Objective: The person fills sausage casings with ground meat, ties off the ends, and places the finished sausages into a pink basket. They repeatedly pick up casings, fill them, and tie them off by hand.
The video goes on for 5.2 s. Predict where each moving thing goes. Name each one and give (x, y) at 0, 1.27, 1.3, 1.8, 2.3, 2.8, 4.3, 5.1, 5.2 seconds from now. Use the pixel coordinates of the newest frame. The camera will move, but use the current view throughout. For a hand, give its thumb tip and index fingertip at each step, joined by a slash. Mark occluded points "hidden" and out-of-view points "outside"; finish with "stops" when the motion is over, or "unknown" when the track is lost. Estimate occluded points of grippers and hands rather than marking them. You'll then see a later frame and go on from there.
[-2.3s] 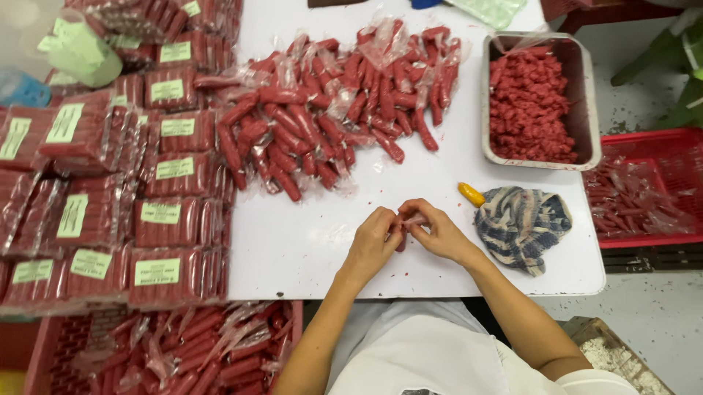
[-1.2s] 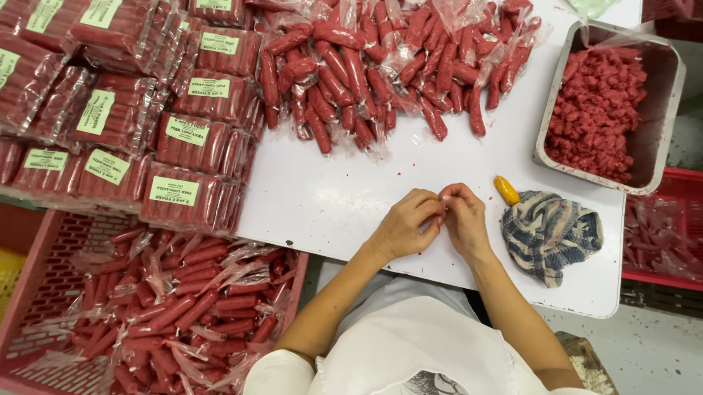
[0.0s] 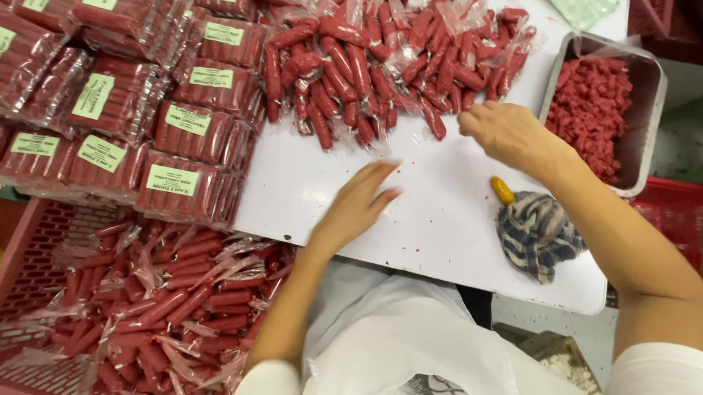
red sausage in clear casing: (470, 114) (447, 273) (463, 281) (442, 196) (457, 220) (412, 217) hidden hidden hidden
red sausage in clear casing: (494, 83) (494, 83) (494, 83) (494, 83) (494, 83) (494, 83) (494, 83) (464, 224) (445, 224)
left hand: (397, 190)/(400, 162) (445, 258)/(447, 256) (449, 264)/(449, 260) (434, 212)/(440, 205) (461, 213)/(461, 209) (416, 197)/(415, 200) (217, 265)/(224, 252) (497, 195)/(504, 208) (463, 198)/(468, 211)
right hand: (474, 128)/(471, 127) (462, 246)/(457, 245) (461, 252)/(453, 249) (450, 209)/(450, 209) (468, 215)/(466, 209) (424, 199)/(422, 190) (524, 68)/(513, 56) (476, 154)/(484, 167) (429, 157)/(438, 165)

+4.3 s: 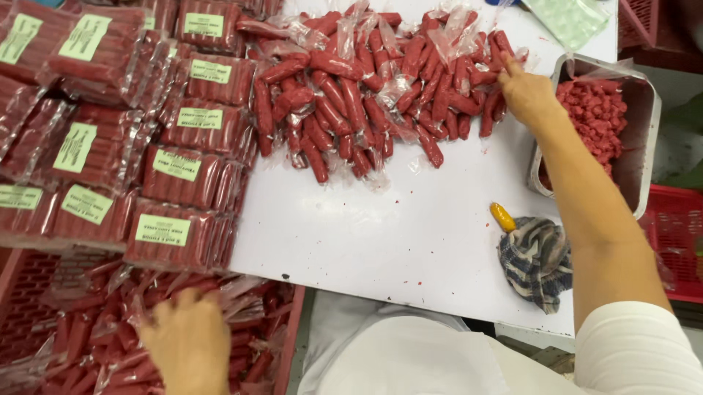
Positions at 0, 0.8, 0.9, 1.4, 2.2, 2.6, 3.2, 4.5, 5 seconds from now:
red sausage in clear casing: (489, 112) (464, 249) (444, 249) (393, 184) (406, 231) (409, 228) (429, 214) hidden hidden
red sausage in clear casing: (429, 146) (429, 146) (429, 146) (429, 146) (429, 146) (429, 146) (429, 146) (441, 275) (406, 229)
left hand: (209, 317)/(217, 300) (499, 235)/(506, 248) (464, 238)/(470, 252) (389, 222)/(386, 215) (405, 223)/(405, 220) (409, 224)/(408, 223) (428, 223)/(427, 215) (469, 262)/(473, 275) (409, 229)/(418, 229)
right hand: (517, 90)/(506, 77) (474, 186)/(483, 199) (426, 189)/(435, 197) (398, 230)/(402, 230) (411, 216)/(408, 205) (417, 224)/(412, 219) (432, 207)/(431, 213) (502, 222)/(500, 209) (420, 230)/(417, 221)

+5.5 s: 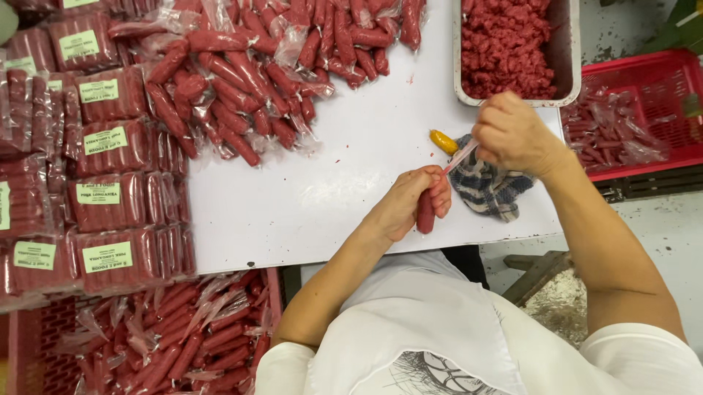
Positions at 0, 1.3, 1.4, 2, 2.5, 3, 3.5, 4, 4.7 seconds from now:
red sausage in clear casing: (425, 207) (391, 196) (386, 193) (367, 204) (394, 193) (370, 189) hidden hidden hidden
red sausage in clear casing: hidden hidden hidden hidden hidden hidden hidden (358, 198) (352, 222)
left hand: (442, 181)/(436, 193) (383, 182)/(382, 175) (388, 190)/(385, 186) (355, 200)/(356, 197) (392, 182)/(393, 184) (372, 181)/(377, 181) (202, 283)/(203, 284) (355, 158)/(368, 153) (358, 198)/(369, 207)
right hand: (473, 156)/(481, 136) (397, 179)/(384, 179) (396, 171)/(391, 181) (363, 198)/(357, 185) (406, 178)/(397, 175) (379, 171)/(377, 168) (381, 58)/(374, 25) (362, 191)/(348, 175) (366, 174)/(354, 168)

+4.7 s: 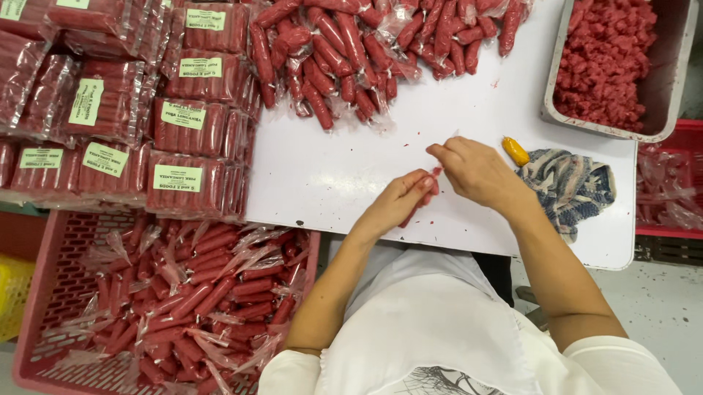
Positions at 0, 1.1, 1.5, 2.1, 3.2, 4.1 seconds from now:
red sausage in clear casing: (416, 203) (492, 230) (463, 191) (469, 232) (487, 206) (423, 197)
left hand: (431, 180)/(438, 192) (521, 206)/(501, 220) (465, 156)/(462, 170) (468, 233)/(473, 224) (479, 193)/(483, 193) (418, 178)/(420, 177)
right hand: (442, 159)/(433, 151) (550, 200)/(550, 192) (601, 88)/(611, 86) (489, 208)/(481, 206) (487, 191)/(482, 187) (428, 179)/(418, 172)

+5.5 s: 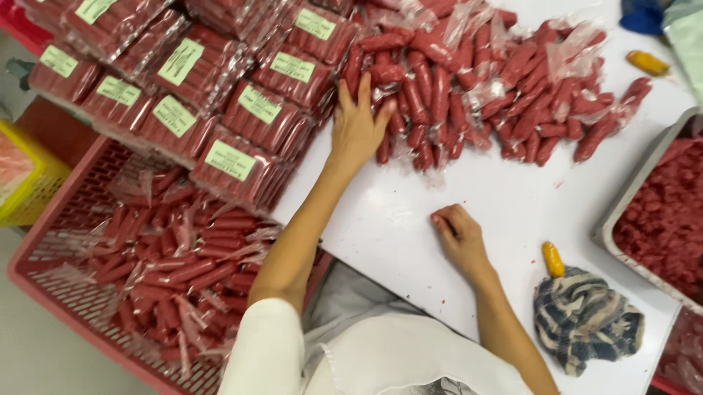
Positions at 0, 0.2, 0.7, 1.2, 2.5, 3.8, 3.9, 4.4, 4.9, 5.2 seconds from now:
bunch of red sausages in casings: (387, 86) (404, 82) (511, 71) (514, 109) hidden hidden hidden hidden hidden hidden
red sausage in clear casing: hidden hidden hidden hidden (437, 203) (451, 263) (449, 290) (429, 285) (431, 272) (442, 273)
left hand: (390, 101)/(366, 73) (435, 87)/(396, 55) (527, 114)/(542, 90) (452, 98)/(434, 69) (449, 181)/(459, 176) (448, 275)/(453, 262) (459, 270)/(462, 260) (431, 263)/(432, 261) (428, 263)/(436, 267) (452, 270)/(448, 270)
right hand: (436, 218)/(434, 219) (432, 220)/(431, 219) (434, 220)/(433, 219) (439, 218)/(437, 218) (451, 225)/(434, 203) (465, 272)/(462, 280) (473, 278)/(460, 283) (440, 264)/(440, 255) (438, 262)/(437, 257) (459, 258)/(455, 261)

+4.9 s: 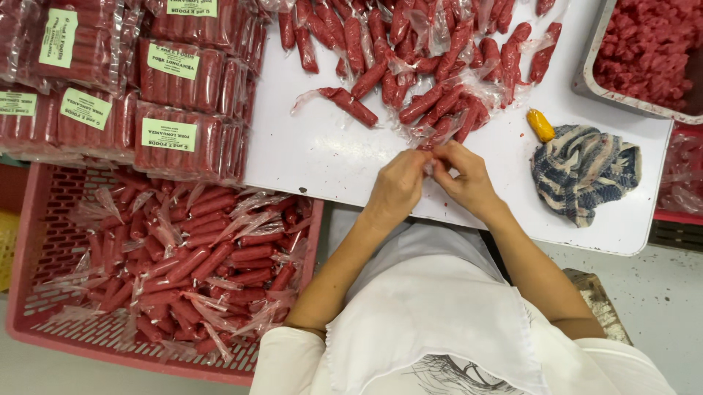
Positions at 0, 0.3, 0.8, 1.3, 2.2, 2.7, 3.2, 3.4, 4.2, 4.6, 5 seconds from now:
red sausage in clear casing: (351, 106) (351, 106) (339, 110) (440, 123) (396, 156) (510, 216) (437, 146) (429, 180) (435, 176) (408, 157) (447, 157)
left hand: (420, 161)/(430, 162) (447, 159)/(443, 160) (255, 235)/(259, 228) (439, 135)/(440, 137) (397, 159)/(401, 159) (536, 202)/(518, 216) (429, 144)/(430, 139) (413, 179)/(408, 170) (441, 154)/(436, 156) (401, 149)/(403, 150) (449, 149)/(444, 150)
right hand: (431, 159)/(428, 154) (451, 148)/(448, 152) (314, 103)/(301, 69) (454, 99)/(447, 93) (403, 161)/(416, 156) (652, 96)/(643, 103) (456, 139)/(448, 127) (421, 178)/(413, 168) (441, 155)/(439, 141) (411, 151)/(404, 143) (450, 139)/(446, 143)

